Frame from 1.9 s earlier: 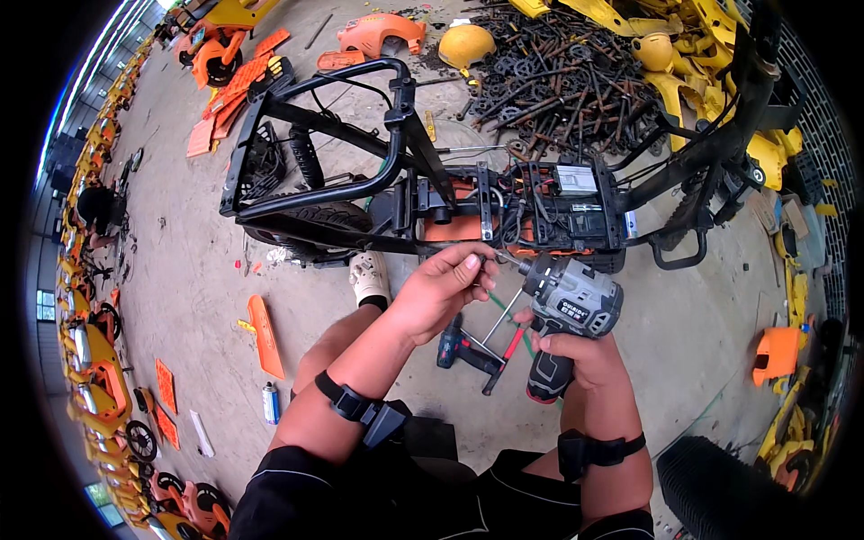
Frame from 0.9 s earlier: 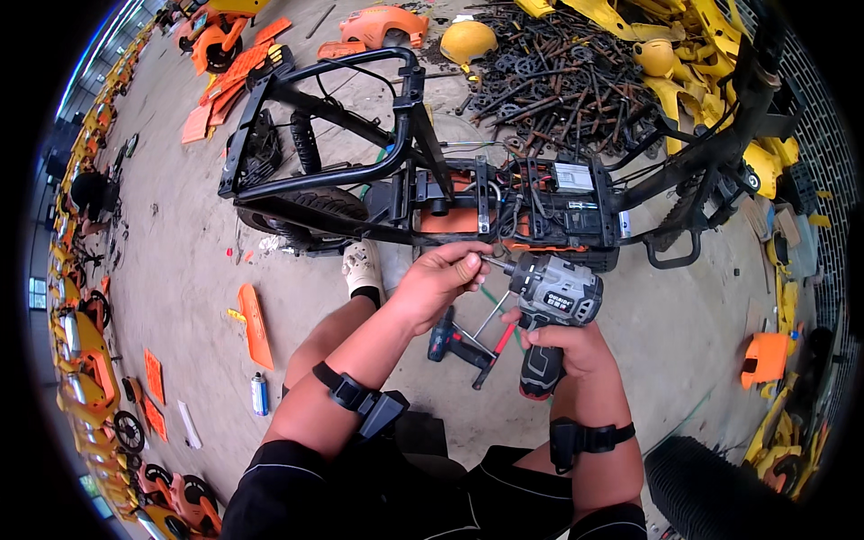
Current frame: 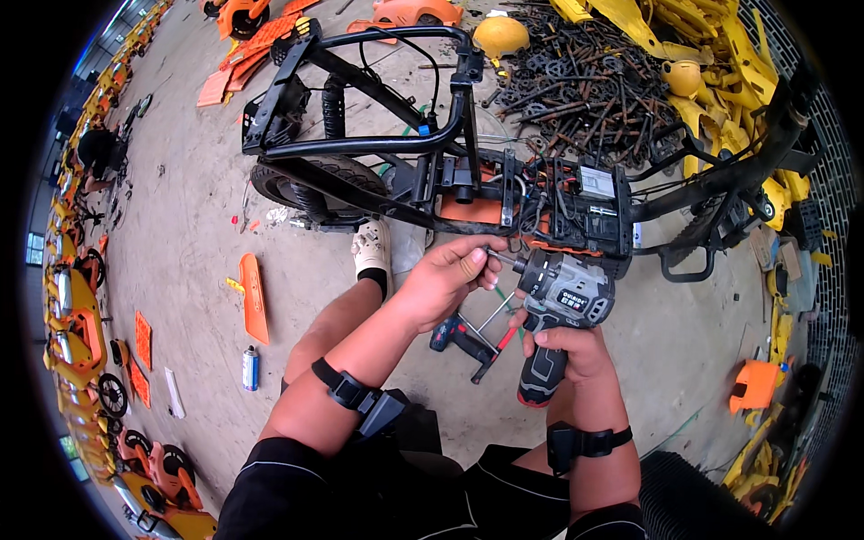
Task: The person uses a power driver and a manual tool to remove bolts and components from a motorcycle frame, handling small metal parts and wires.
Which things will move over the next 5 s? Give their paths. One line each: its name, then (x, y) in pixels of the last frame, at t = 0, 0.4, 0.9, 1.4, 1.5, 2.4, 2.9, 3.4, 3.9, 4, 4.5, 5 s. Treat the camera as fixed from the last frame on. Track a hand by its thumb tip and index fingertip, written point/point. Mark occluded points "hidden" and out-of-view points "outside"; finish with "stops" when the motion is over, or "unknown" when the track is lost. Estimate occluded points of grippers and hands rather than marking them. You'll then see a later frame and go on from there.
grey cordless impact driver: (562, 300) (562, 305) (564, 306) (571, 298) (564, 300) (435, 136) (332, 88) (298, 74) (287, 75) (285, 73) (254, 70) (243, 70)
left hand: (479, 253)/(502, 245) (481, 265)/(495, 249) (488, 267)/(503, 252) (493, 247)/(502, 234) (491, 250)/(498, 243) (376, 157)/(400, 147) (327, 140)/(348, 127) (287, 137)/(313, 118) (268, 145)/(299, 120) (268, 144)/(299, 119) (269, 141)/(307, 123) (307, 141)/(335, 123)
right hand: (543, 337)/(527, 289) (540, 343)/(525, 298) (545, 345)/(527, 300) (553, 337)/(533, 290) (551, 338)/(532, 294) (425, 213)/(412, 162) (323, 156)/(326, 125) (280, 135)/(300, 106) (271, 125)/(293, 95) (268, 124)/(293, 91) (235, 115)/(264, 92) (231, 105)/(253, 98)

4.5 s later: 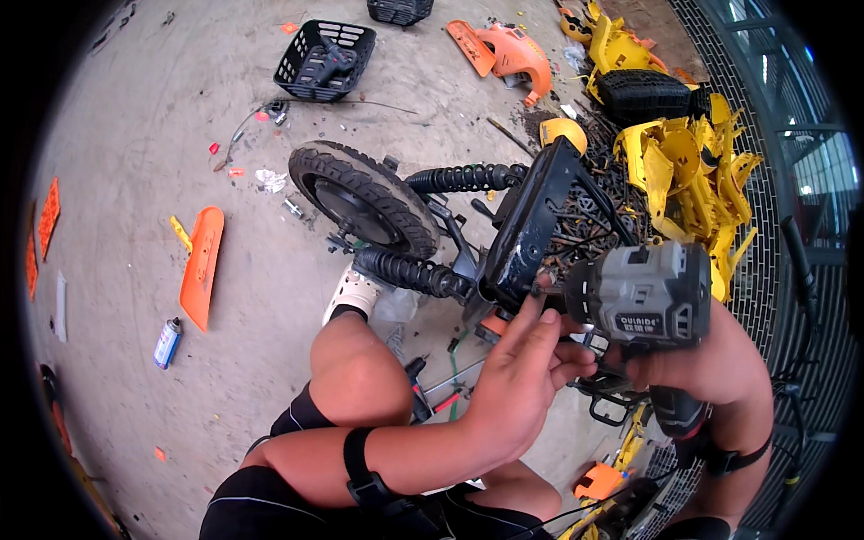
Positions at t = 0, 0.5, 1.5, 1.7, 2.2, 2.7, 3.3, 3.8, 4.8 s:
grey cordless impact driver: (645, 302) (637, 276) (633, 287) (638, 287) (634, 277) (612, 457) (599, 409) (606, 380) (614, 403)
left hand: (547, 315)/(545, 280) (560, 328)/(570, 310) (590, 380)/(595, 371) (582, 390)/(586, 384) (508, 414)/(513, 401) (463, 415)/(455, 404) (359, 463)/(335, 465) (413, 451)/(384, 444) (494, 359)/(487, 357)
right hand: (633, 372)/(616, 309) (637, 356)/(620, 322) (631, 358)/(626, 340) (631, 360)/(627, 346) (631, 343)/(623, 308) (595, 467)/(592, 441) (590, 412)/(583, 405) (599, 379)/(593, 376) (612, 398)/(605, 393)

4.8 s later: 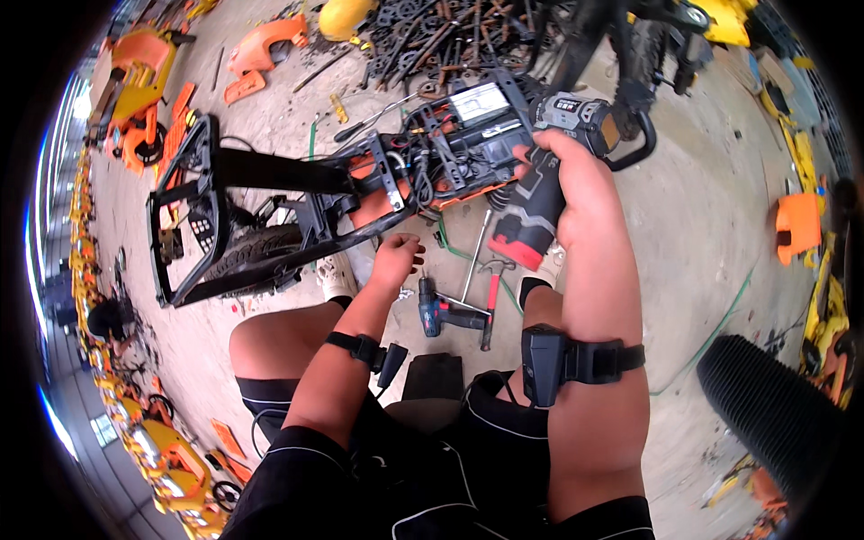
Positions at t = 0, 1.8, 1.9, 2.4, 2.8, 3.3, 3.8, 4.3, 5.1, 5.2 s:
grey cordless impact driver: (567, 135) (432, 184) (432, 180) (425, 185) (414, 193) (403, 192) stops
left hand: (418, 236)/(420, 237) (459, 264)/(462, 231) (458, 265)/(460, 233) (457, 260)/(460, 235) (469, 267)/(479, 239) (454, 256)/(459, 243) (449, 261)/(457, 249) (448, 263)/(457, 248) (424, 243)/(421, 238) (422, 238)/(416, 230)
right hand: (537, 136)/(532, 139) (440, 214)/(446, 200) (442, 213)/(448, 199) (435, 216)/(441, 196) (416, 225)/(423, 220) (405, 221)/(414, 219) (405, 222)/(411, 221) (402, 223)/(408, 223) stops

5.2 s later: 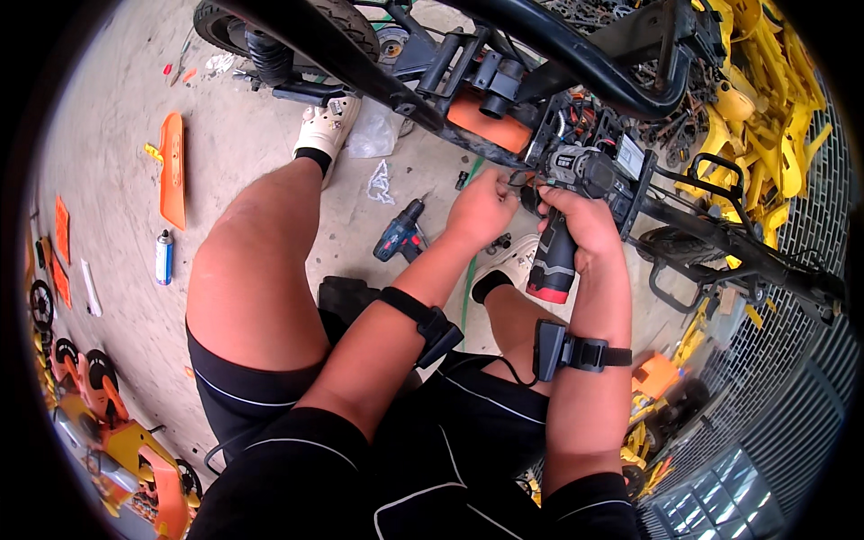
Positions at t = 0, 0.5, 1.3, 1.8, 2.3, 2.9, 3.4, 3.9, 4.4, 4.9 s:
grey cordless impact driver: (581, 178) (578, 179) (536, 161) (612, 181) (704, 235) (660, 497) (612, 529) outside outside (647, 510)
left hand: (510, 197)/(501, 181) (525, 175)/(525, 150) (506, 162)/(509, 144) (643, 198)/(665, 179) unknown
right hand: (544, 190)/(539, 190) (546, 191)/(542, 193) (523, 190)/(518, 187) (587, 187)/(582, 190) (668, 234)/(672, 218) (610, 505)/(655, 466) (560, 529)/(604, 504) outside outside outside/(631, 472)

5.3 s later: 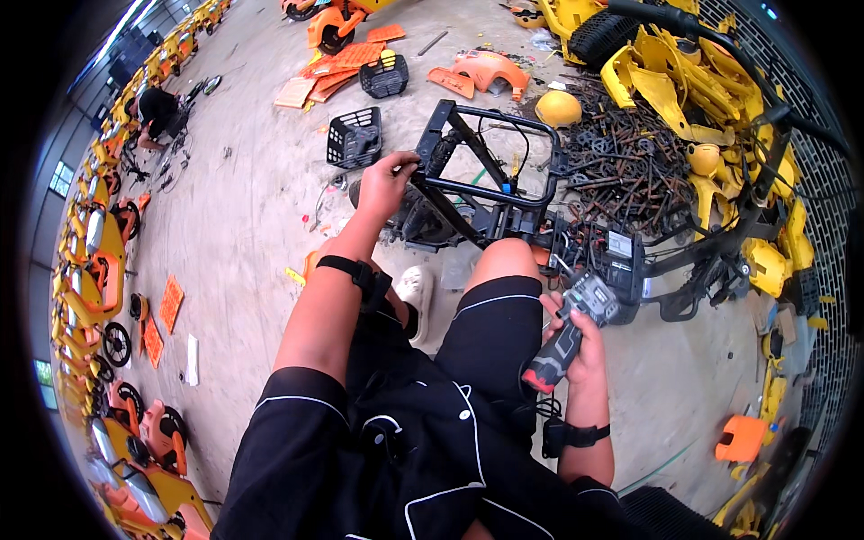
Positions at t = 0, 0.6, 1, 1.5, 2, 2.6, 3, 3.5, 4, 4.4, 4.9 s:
grey cordless impact driver: (587, 305) (516, 197) (447, 145) (445, 142) (440, 130) (436, 130) (438, 127) stops
left hand: (412, 167)/(414, 158) (418, 173)/(420, 164) (416, 176)/(417, 141) (416, 175)/(419, 138) (418, 176)/(424, 141) (416, 151)/(423, 140) (414, 155)/(421, 147) (416, 157)/(425, 149) stops
right hand: (575, 311)/(557, 292) (491, 226)/(495, 209) (438, 173)/(438, 161) (443, 167)/(447, 155) (442, 151)/(447, 143) (436, 155)/(441, 148) stops

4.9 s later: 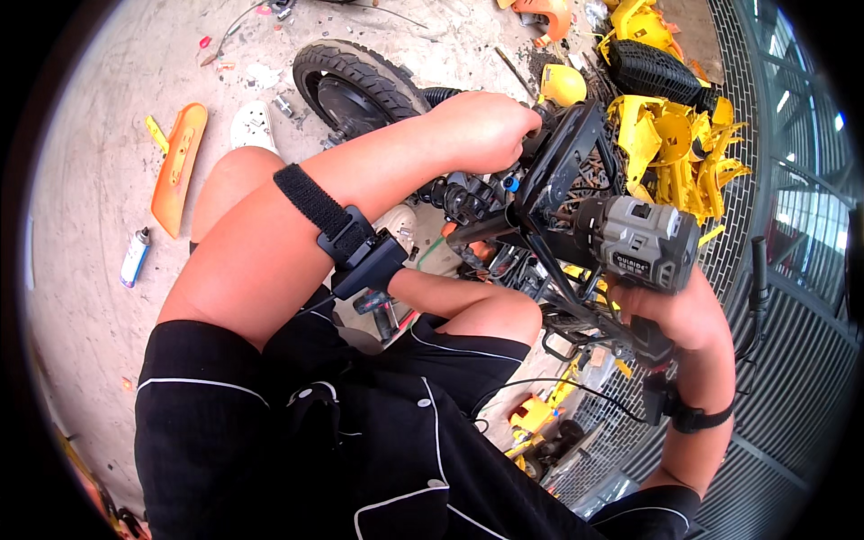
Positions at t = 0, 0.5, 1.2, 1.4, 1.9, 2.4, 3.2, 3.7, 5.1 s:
grey cordless impact driver: (643, 248) (641, 246) (641, 244) (642, 242) (633, 257) (652, 269) (642, 263) (643, 262) (634, 258)
left hand: (508, 140)/(522, 135) (510, 141)/(524, 136) (519, 137)/(530, 135) (517, 127)/(531, 125) (507, 117)/(520, 115) (506, 124)/(517, 120) (498, 120)/(510, 116) (500, 129)/(508, 121) (495, 104)/(504, 102)
right hand: (620, 302)/(612, 264) (620, 298)/(611, 261) (621, 296)/(613, 247) (622, 296)/(614, 247) (653, 268)/(622, 207) (637, 311)/(639, 259) (610, 314)/(607, 282) (612, 316)/(610, 288) (669, 219)/(634, 192)

